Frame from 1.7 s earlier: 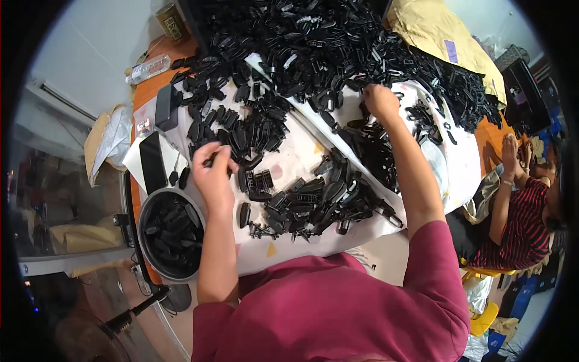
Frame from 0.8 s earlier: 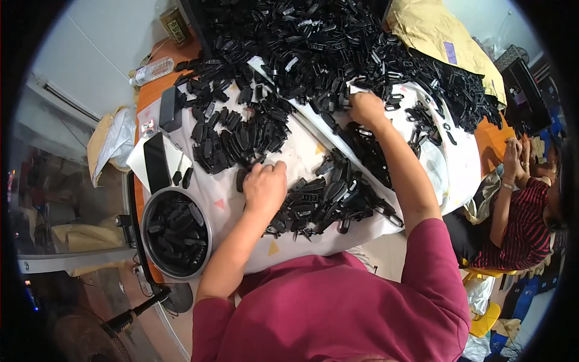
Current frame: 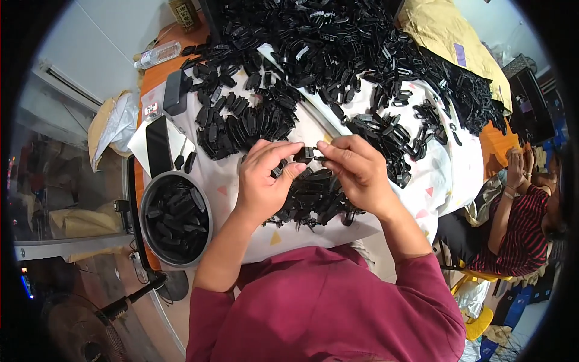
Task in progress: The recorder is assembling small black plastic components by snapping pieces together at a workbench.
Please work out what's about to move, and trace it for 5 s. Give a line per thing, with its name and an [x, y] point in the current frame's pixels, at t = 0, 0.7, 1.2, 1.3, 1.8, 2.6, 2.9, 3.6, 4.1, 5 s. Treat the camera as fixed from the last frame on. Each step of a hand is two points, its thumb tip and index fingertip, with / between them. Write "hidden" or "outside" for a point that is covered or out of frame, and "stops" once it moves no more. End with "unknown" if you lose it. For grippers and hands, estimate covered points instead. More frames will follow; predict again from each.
black plastic clip shell: [303, 155] [253, 158] hidden hidden hidden hidden hidden hidden hidden hidden
black plastic clip frame: [318, 156] [255, 160] hidden hidden hidden hidden hidden hidden hidden hidden
black plastic clip shell: hidden hidden [260, 160] [264, 153] [303, 156] [297, 164] hidden hidden hidden hidden
black plastic clip frame: hidden hidden [340, 108] [327, 135] [320, 154] [300, 167] hidden hidden hidden hidden
black plastic clip shell: hidden hidden hidden hidden hidden hidden hidden [300, 154] [307, 155] [287, 180]
black plastic clip frame: hidden hidden hidden hidden hidden hidden hidden [311, 142] [322, 154] [289, 182]
left hand: [301, 163]/[298, 145] [246, 139]/[248, 141] [261, 170]/[254, 169] [265, 161]/[261, 160] [305, 170]/[301, 149] [280, 166]/[289, 155] [173, 205]/[163, 195] [293, 159]/[291, 152] [307, 167]/[304, 146] [273, 178]/[276, 167]
right hand: [332, 163]/[322, 146] [353, 102]/[361, 101] [338, 110]/[344, 105] [328, 127]/[333, 117] [334, 145]/[331, 151] [308, 170]/[309, 166] [371, 95]/[378, 93] [325, 142]/[318, 136] [332, 164]/[329, 145] [290, 185]/[288, 173]

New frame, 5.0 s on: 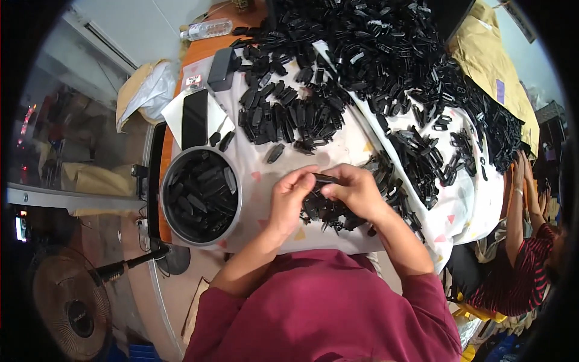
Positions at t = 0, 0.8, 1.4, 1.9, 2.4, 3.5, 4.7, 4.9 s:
black plastic clip shell: hidden [309, 155] [332, 160] [305, 161] hidden hidden hidden hidden
black plastic clip frame: hidden [346, 134] [338, 163] [306, 163] hidden hidden hidden hidden
black plastic clip shell: hidden hidden hidden hidden hidden [350, 160] [328, 145] [293, 137]
black plastic clip frame: hidden hidden hidden hidden hidden [364, 160] [330, 147] [293, 139]
left hand: [313, 174]/[316, 164] [314, 164]/[312, 148] [333, 168]/[333, 149] [302, 136]/[310, 140] [308, 158]/[306, 153] [348, 173]/[349, 151] [318, 137]/[331, 140] [299, 115]/[299, 111]
right hand: [327, 184]/[326, 172] [338, 139]/[342, 121] [345, 158]/[347, 164] [385, 127]/[386, 127] [400, 108]/[401, 99] [380, 157]/[376, 158] [335, 153]/[341, 146] [385, 116]/[383, 106]

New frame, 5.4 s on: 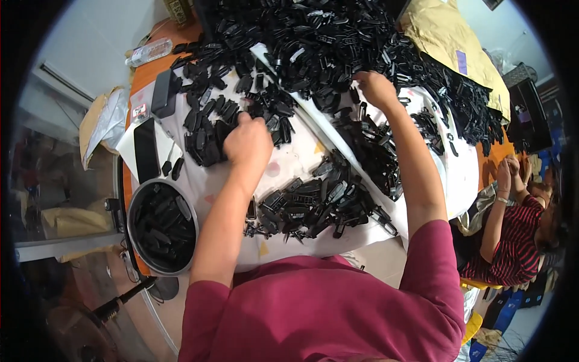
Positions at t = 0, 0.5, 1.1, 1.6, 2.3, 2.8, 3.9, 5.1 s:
black plastic clip shell: hidden [275, 158] [275, 162] [290, 163] [288, 188] hidden hidden hidden
black plastic clip frame: hidden hidden [335, 91] [306, 164] [290, 191] hidden hidden hidden
left hand: [263, 135]/[260, 133] [274, 171]/[267, 168] [281, 170]/[276, 157] [292, 177]/[290, 157] [276, 197]/[284, 182] [142, 241]/[134, 233] [100, 219]/[98, 218] [264, 148]/[260, 117]
right hand: [363, 89]/[353, 80] [380, 80]/[380, 77] [332, 98]/[333, 86] [310, 173]/[306, 149] [296, 201]/[291, 183] [264, 214]/[258, 196] [297, 206]/[297, 193] [330, 216]/[343, 174]

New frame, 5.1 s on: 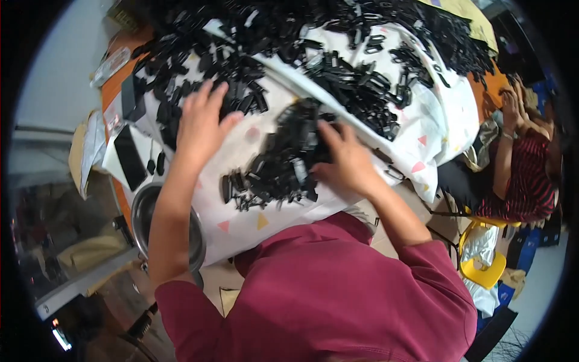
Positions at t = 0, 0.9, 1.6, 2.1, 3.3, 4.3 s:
handful of black plastic frames: [360, 91] [370, 93] [329, 120] [308, 134] [297, 125] hidden
black plastic clip frame: hidden hidden hidden hidden [324, 134] [286, 140]
left hand: [235, 118]/[223, 89] [353, 115]/[363, 66] [292, 139]/[300, 93] [282, 144]/[275, 136] [271, 124]/[266, 121] [265, 152]/[257, 132]
right hand: [322, 171]/[325, 124] [371, 125]/[381, 74] [350, 138]/[352, 92] [335, 131]/[312, 117] [323, 144]/[323, 125] [295, 150]/[290, 128]

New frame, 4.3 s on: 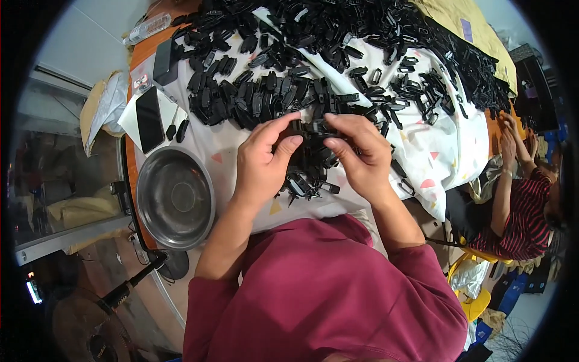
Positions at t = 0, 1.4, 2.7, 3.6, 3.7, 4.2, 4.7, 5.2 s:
black plastic clip shell: [299, 129] [290, 150] hidden hidden hidden hidden hidden hidden
black plastic clip frame: [324, 129] [292, 155] hidden hidden hidden hidden hidden hidden
black plastic clip shell: hidden hidden [307, 166] [309, 169] [307, 165] [258, 172] hidden hidden
black plastic clip frame: hidden hidden [319, 166] [317, 171] [314, 167] [260, 174] hidden hidden
black plastic clip frame: hidden hidden hidden hidden hidden [325, 188] [347, 178] [320, 159]
left hand: [299, 138]/[295, 118] [266, 153]/[278, 129] [305, 170]/[298, 162] [311, 180]/[308, 155] [315, 173]/[312, 151] [249, 141]/[263, 154] [285, 172]/[287, 171] [297, 160]/[299, 148]
right hand: [330, 142]/[330, 119] [295, 166]/[294, 145] [323, 171]/[318, 153] [323, 182]/[319, 163] [319, 177]/[316, 155] [330, 189]/[334, 176] [341, 189]/[342, 161] [321, 174]/[321, 149]

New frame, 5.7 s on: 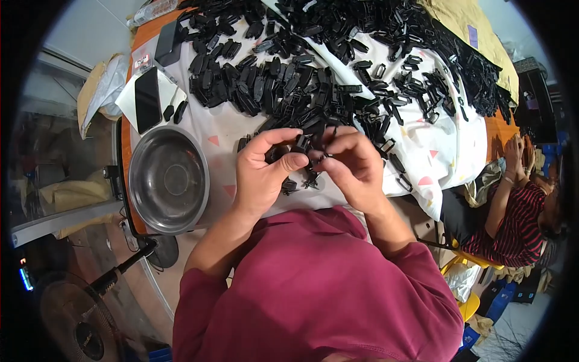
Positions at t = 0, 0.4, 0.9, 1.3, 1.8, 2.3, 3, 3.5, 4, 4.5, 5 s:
black plastic clip shell: [301, 145] [308, 146] [312, 156] [293, 156] [268, 156] hidden hidden hidden hidden hidden hidden
black plastic clip frame: [321, 152] [324, 151] [327, 155] [302, 156] [270, 159] hidden hidden hidden hidden hidden hidden
black plastic clip shell: hidden hidden hidden hidden hidden [243, 149] [243, 149] [251, 139] [270, 143] [273, 150] [267, 140]
black plastic clip frame: hidden hidden hidden hidden hidden hidden [303, 146] [303, 126] [297, 133] [288, 148] [274, 143]
left hand: [306, 158]/[295, 132] [313, 160]/[303, 137] [318, 170]/[306, 147] [321, 160]/[316, 137] [243, 154]/[258, 142] [221, 158]/[216, 151] [228, 158]/[224, 149] [249, 145]/[241, 138] [266, 151]/[267, 131] [277, 161]/[270, 139] [259, 141]/[260, 120]
right hand: [325, 161]/[328, 147] [337, 153]/[330, 139] [338, 144]/[333, 146] [328, 148]/[329, 136] [276, 172]/[277, 156] [284, 166]/[285, 157] [311, 146]/[306, 130] [311, 132]/[303, 118] [304, 144]/[301, 119] [301, 158]/[294, 139] [282, 153]/[273, 129]

